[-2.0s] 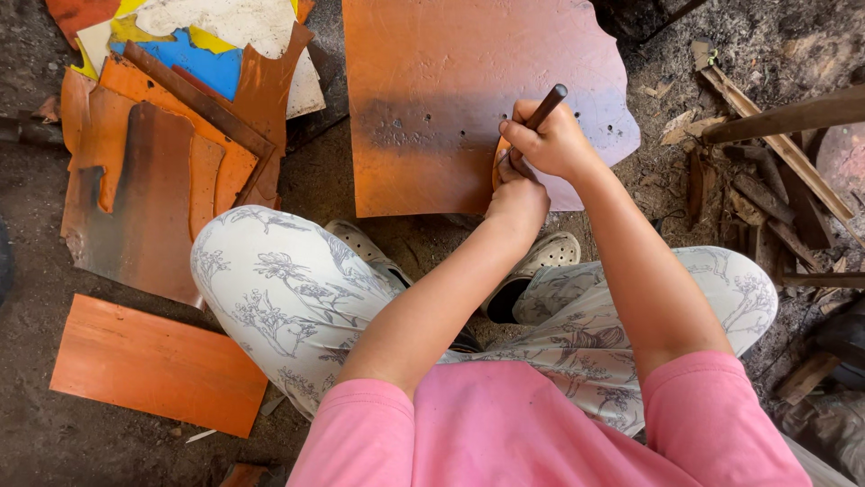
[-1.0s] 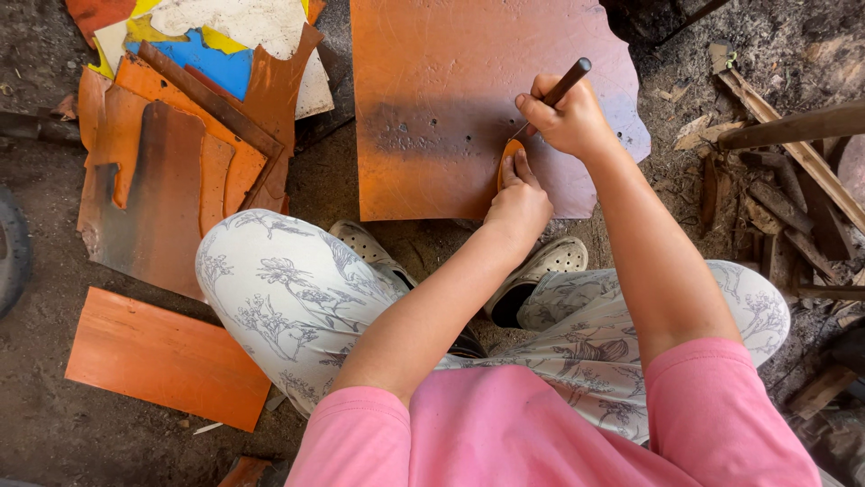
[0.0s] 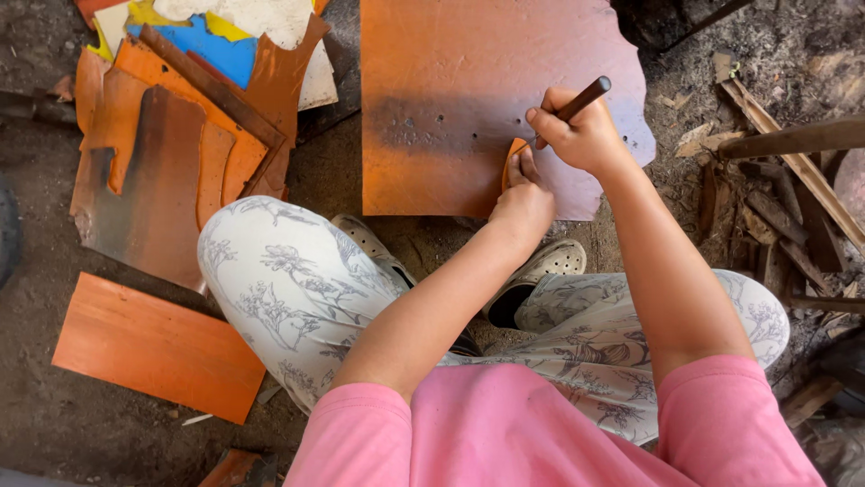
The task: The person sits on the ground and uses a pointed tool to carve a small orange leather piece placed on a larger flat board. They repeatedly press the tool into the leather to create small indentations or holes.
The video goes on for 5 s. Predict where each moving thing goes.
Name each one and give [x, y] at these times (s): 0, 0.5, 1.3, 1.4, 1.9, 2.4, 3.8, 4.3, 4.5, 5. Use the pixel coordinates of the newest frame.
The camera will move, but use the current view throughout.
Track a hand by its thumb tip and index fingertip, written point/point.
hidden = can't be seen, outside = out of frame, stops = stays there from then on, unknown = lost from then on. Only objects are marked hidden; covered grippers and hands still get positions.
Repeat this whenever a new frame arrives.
left hand: [532, 194]/[523, 164] [537, 200]/[532, 171] [534, 206]/[533, 184] [530, 208]/[532, 185] [526, 204]/[528, 186] [523, 207]/[522, 192] [522, 215]/[519, 202] stops
right hand: [531, 114]/[547, 129] [537, 110]/[553, 125] [520, 128]/[536, 143] [519, 127]/[537, 143] [522, 117]/[545, 132] [527, 96]/[547, 114] [521, 118]/[535, 125] [519, 115]/[541, 128] stops

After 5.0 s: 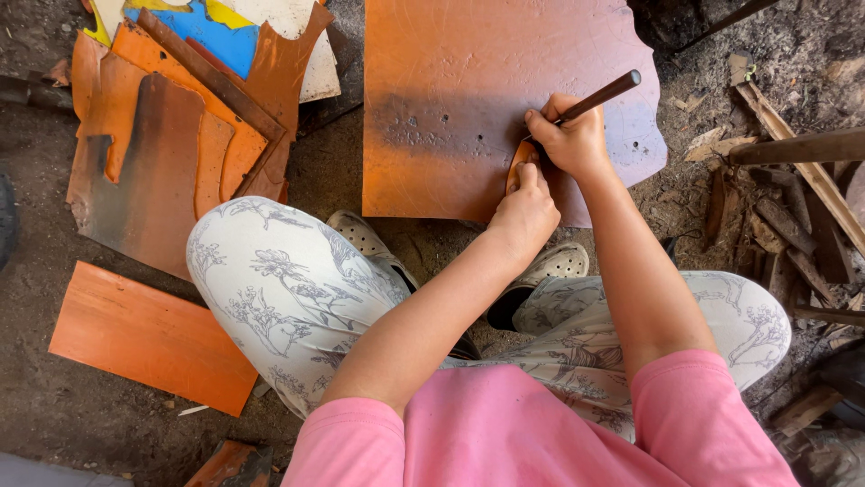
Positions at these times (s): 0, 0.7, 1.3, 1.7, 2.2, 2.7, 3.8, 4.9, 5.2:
pointed tool with dark brown handle: [581, 107] [594, 147] [519, 233] [508, 226] [540, 237] [542, 223] [506, 247] [608, 211] [539, 236]
small curved orange leather piece: [519, 165] [517, 156] [513, 171] [518, 170] [557, 181] [541, 176] [532, 184] [522, 180] [524, 178]
large orange board with dark stripe and holes: [507, 103] [507, 103] [507, 103] [497, 106] [495, 107] [480, 102] [476, 110] stops
left hand: [524, 216]/[524, 201] [523, 202]/[520, 189] [357, 140]/[332, 125] [352, 152]/[351, 149] [359, 155]/[355, 149] [328, 146]/[325, 139] [363, 154]/[341, 126] [497, 193]/[505, 152] [503, 212]/[514, 165]
right hand: [531, 116]/[556, 132] [542, 130]/[559, 150] [514, 186]/[532, 195] [512, 195]/[535, 189] [554, 219]/[565, 210] [550, 201]/[562, 218] [531, 227]/[534, 225] [577, 177]/[573, 172] [521, 214]/[534, 196]

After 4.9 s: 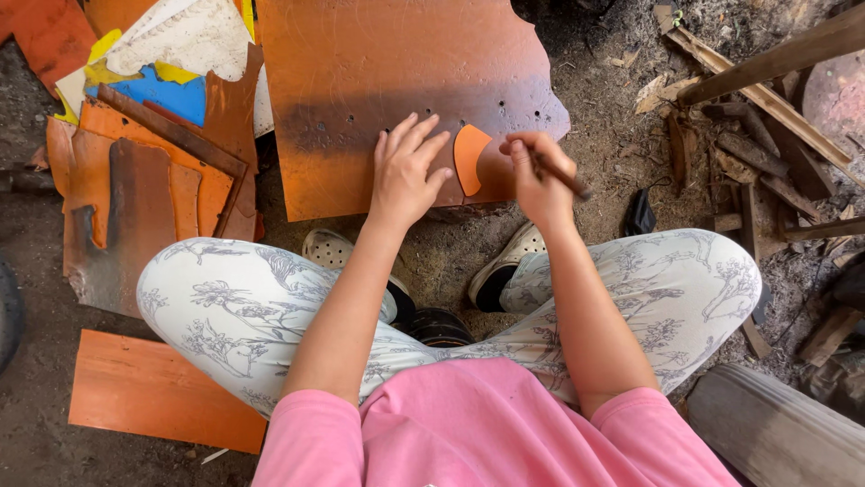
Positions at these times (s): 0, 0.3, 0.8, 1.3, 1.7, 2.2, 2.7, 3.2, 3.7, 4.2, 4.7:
pointed tool with dark brown handle: [551, 168] [495, 207] [502, 204] [502, 201] [578, 167] [519, 109] [513, 110] [515, 107] [541, 137] [532, 154] [523, 174]
left hand: [448, 175]/[445, 135] [459, 193]/[458, 147] [458, 198]/[446, 136] [458, 193]/[446, 137] [452, 172]/[442, 131] [472, 194]/[466, 149] stops
right hand: [514, 142]/[510, 139] [474, 190]/[480, 169] [476, 193]/[484, 174] [473, 193]/[480, 172] [552, 130]/[523, 135] [478, 99]/[501, 114] [475, 104]/[495, 119] [486, 113]/[501, 119] [510, 127]/[525, 142] [512, 132]/[523, 149] [508, 141]/[510, 157]

